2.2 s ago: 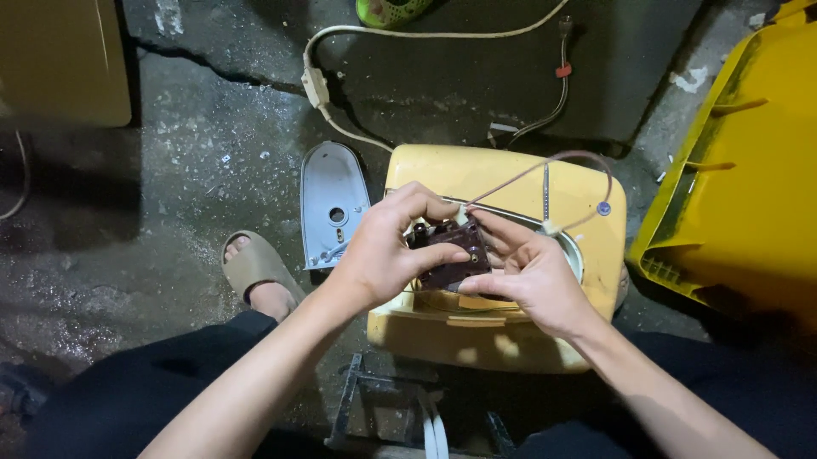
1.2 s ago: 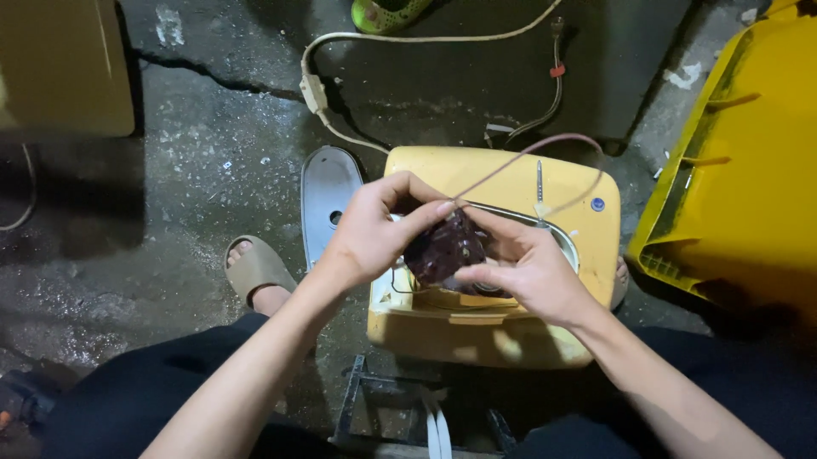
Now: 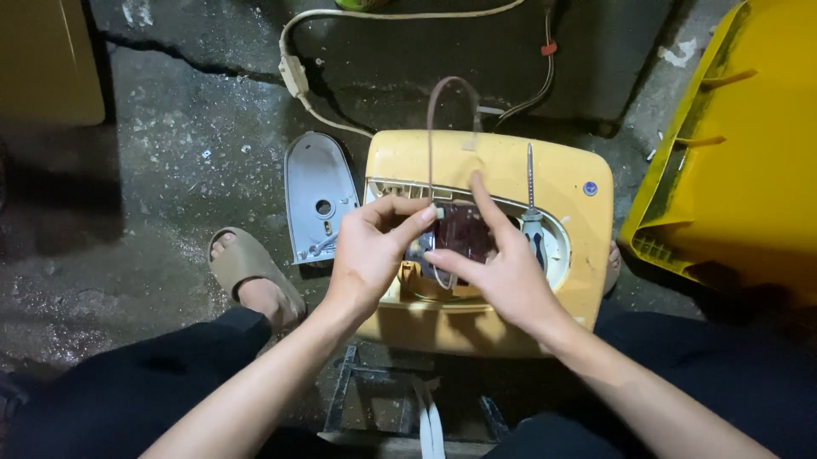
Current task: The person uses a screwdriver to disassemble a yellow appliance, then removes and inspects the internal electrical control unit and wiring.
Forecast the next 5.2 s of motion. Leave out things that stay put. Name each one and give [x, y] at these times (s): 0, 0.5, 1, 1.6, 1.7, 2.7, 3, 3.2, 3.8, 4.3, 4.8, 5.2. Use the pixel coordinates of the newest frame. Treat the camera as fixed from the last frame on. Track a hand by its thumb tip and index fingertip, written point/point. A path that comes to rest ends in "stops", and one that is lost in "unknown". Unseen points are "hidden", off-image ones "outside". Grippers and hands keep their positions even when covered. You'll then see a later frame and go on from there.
dark maroon control unit with wires: [462, 232] [460, 226] [466, 223] [466, 225] [465, 226] [477, 224] [502, 206] [488, 206] [453, 182] [459, 196] [469, 180] [458, 189]
left hand: [436, 213]/[431, 203] [436, 210]/[433, 196] [446, 224]/[444, 213] [448, 217]/[446, 199] [449, 218]/[445, 203] [463, 227]/[454, 203] [480, 259]/[462, 194] [493, 292]/[454, 183] [460, 238]/[426, 143] [444, 242]/[435, 157] [420, 194]/[422, 168] [417, 191]/[408, 176]
right hand: [425, 266]/[475, 181] [432, 252]/[456, 182] [443, 251]/[457, 181] [440, 250]/[456, 186] [441, 253]/[456, 190] [456, 263]/[463, 186] [469, 230]/[517, 160] [470, 220]/[513, 168] [477, 210]/[489, 150] [482, 206]/[480, 186] [494, 185]/[491, 181] [476, 204]/[480, 192]

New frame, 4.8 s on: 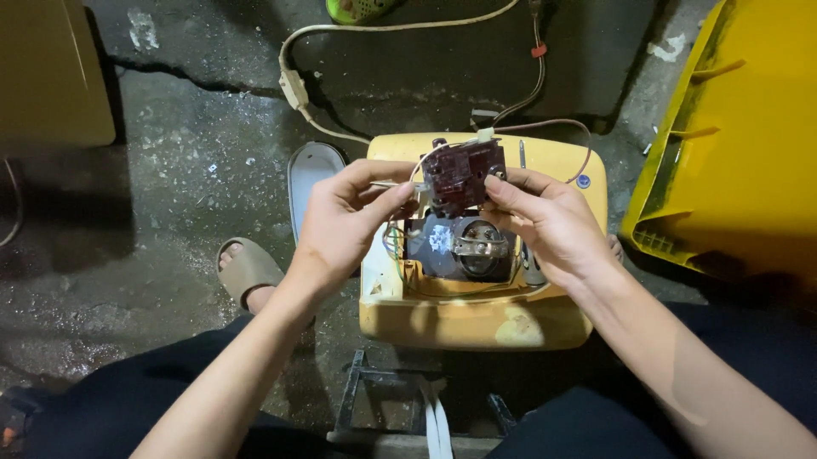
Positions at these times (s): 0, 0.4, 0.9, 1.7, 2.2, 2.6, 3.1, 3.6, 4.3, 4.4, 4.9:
left hand: [416, 191]/[416, 167] [413, 188]/[405, 175] [406, 176]/[416, 191] [431, 257]/[423, 215] [425, 217]/[410, 196] [455, 245]/[433, 214] [458, 245]/[449, 214] [450, 228]/[443, 212] [437, 225]/[432, 211] stops
right hand: [487, 180]/[485, 176] [470, 198]/[475, 188] [470, 193]/[470, 192] [489, 180]/[479, 187] [479, 187]/[473, 194] [476, 188]/[475, 193] [474, 187]/[475, 192] [470, 193]/[471, 192] [459, 193]/[461, 191] [457, 196]/[461, 189] [453, 202]/[468, 174]

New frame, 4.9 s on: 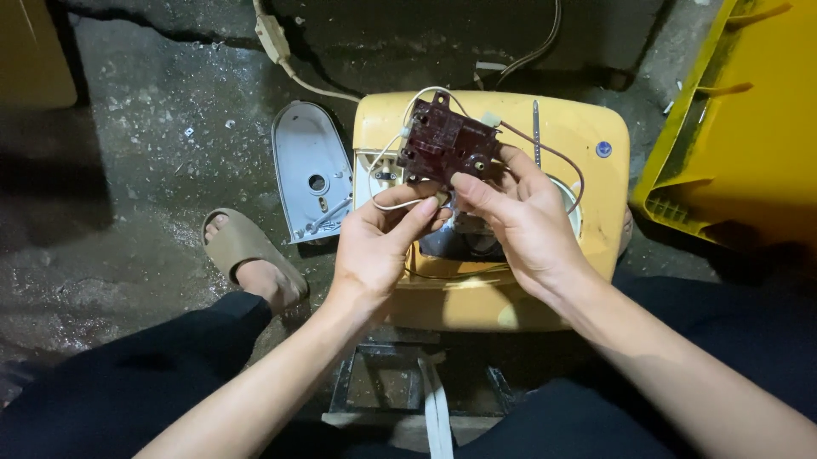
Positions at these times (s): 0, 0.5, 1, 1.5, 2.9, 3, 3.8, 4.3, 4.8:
dark maroon control unit with wires: [448, 144] [446, 144] [446, 143] [447, 145] [454, 151] [452, 152] [443, 180] [446, 178] [443, 164]
left hand: [435, 205]/[432, 190] [429, 204]/[428, 190] [430, 202]/[431, 186] [429, 201]/[428, 185] [451, 206]/[422, 123] [455, 210]/[427, 120] [445, 238]/[408, 164] [435, 234]/[403, 172] [439, 223]/[384, 161]
right hand: [455, 180]/[472, 144] [455, 180]/[481, 129] [457, 178]/[485, 129] [456, 176]/[484, 130] [476, 178]/[457, 174] [475, 179]/[457, 177] [463, 210]/[450, 202] [464, 210]/[451, 210] [448, 196]/[451, 164]

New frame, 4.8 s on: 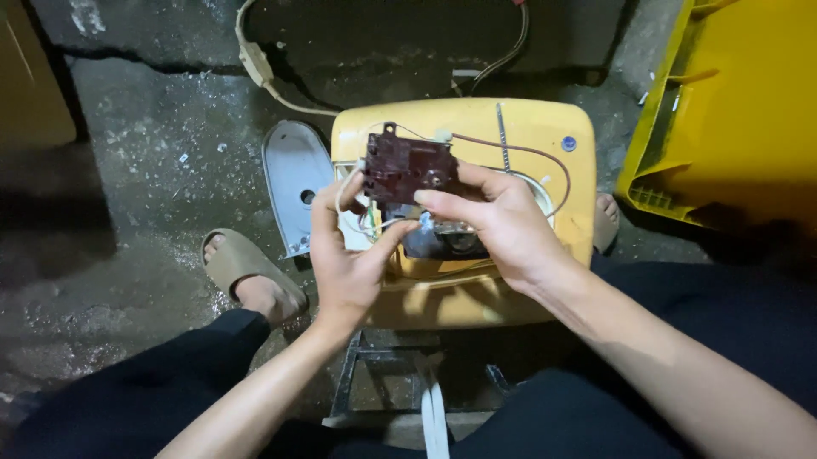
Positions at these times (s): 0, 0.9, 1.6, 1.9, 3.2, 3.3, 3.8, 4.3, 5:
dark maroon control unit with wires: [408, 170] [419, 182] [418, 175] [416, 178] [403, 205] [406, 212] [402, 198] [415, 229] [407, 224]
left hand: [412, 225]/[353, 172] [440, 225]/[410, 149] [441, 213]/[409, 138] [442, 219]/[405, 143] [409, 240]/[401, 171] [410, 251]/[402, 179] [401, 227]/[398, 168] [408, 263]/[409, 201] [337, 250]/[355, 224]
right hand: [413, 199]/[417, 169] [421, 209]/[419, 166] [423, 201]/[417, 161] [419, 205]/[418, 174] [414, 224]/[413, 195] [412, 230]/[411, 200] [419, 229]/[440, 180] [432, 252]/[427, 208] [426, 247]/[417, 206]

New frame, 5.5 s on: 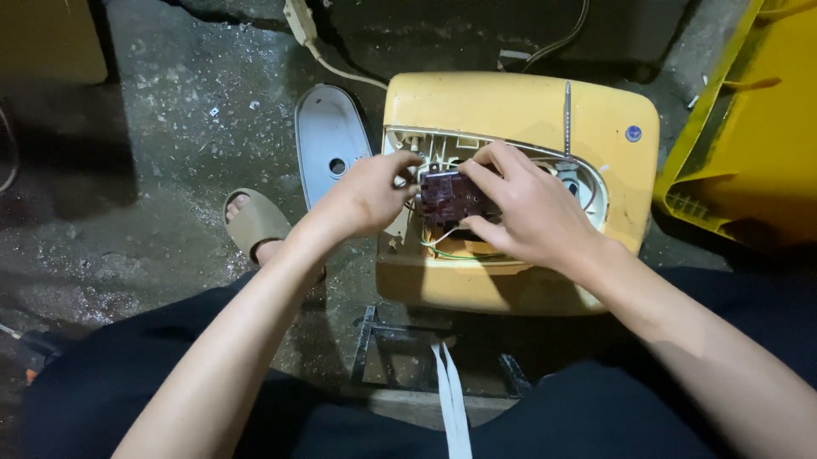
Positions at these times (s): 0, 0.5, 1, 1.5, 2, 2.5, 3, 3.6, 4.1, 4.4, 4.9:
dark maroon control unit with wires: [451, 199] [466, 190] [482, 184] [469, 178] [466, 194] [471, 212] [495, 205] [497, 199] [497, 202] [512, 201] [502, 204]
left hand: [417, 186]/[422, 165] [431, 190]/[439, 164] [437, 203]/[458, 161] [427, 216]/[432, 206] [436, 228]/[417, 161] [431, 207]/[437, 191] [456, 236]/[455, 175] [441, 239]/[449, 179] [438, 231]/[448, 178] [428, 203]/[452, 174] [429, 211]/[450, 177]
right hand: [471, 219]/[467, 180] [476, 221]/[475, 181] [479, 208]/[480, 158] [477, 204]/[479, 157] [471, 217]/[469, 169] [512, 181]/[507, 147] [552, 200]/[546, 194] [541, 238]/[539, 232] [571, 192]/[552, 185] [546, 187]/[532, 164] [565, 137]/[555, 131]

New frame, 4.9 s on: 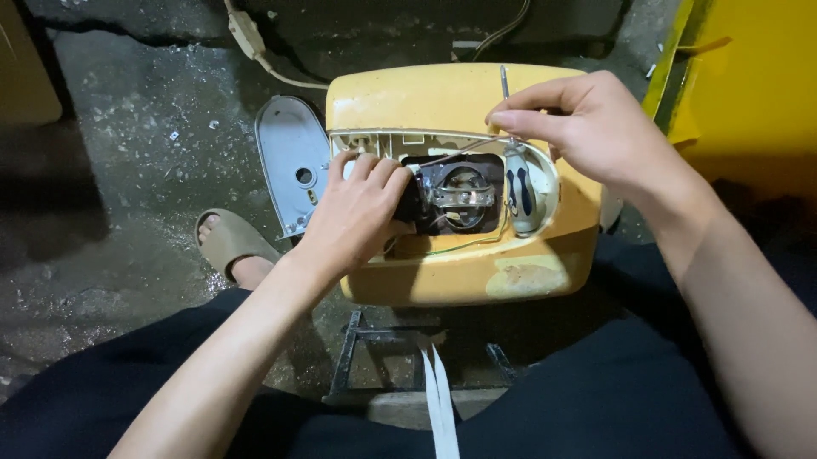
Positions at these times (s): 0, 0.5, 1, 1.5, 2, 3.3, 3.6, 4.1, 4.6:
dark maroon control unit with wires: [411, 198] [407, 195] [391, 189] [413, 191] stops
left hand: [387, 211]/[402, 175] [387, 220]/[402, 170] [433, 217]/[448, 201] [440, 214]/[451, 203] [461, 203]/[455, 189] [456, 229]/[447, 234] [442, 237]/[443, 233] [440, 243]/[454, 226] [443, 238]/[450, 225]
right hand: [498, 122]/[491, 117] [496, 108]/[498, 108] [481, 128]/[484, 128] [481, 132]/[478, 130] [478, 135]/[476, 136] [480, 134]/[480, 137] [473, 140]/[474, 141] [474, 141]/[475, 141] [472, 147]/[474, 146]

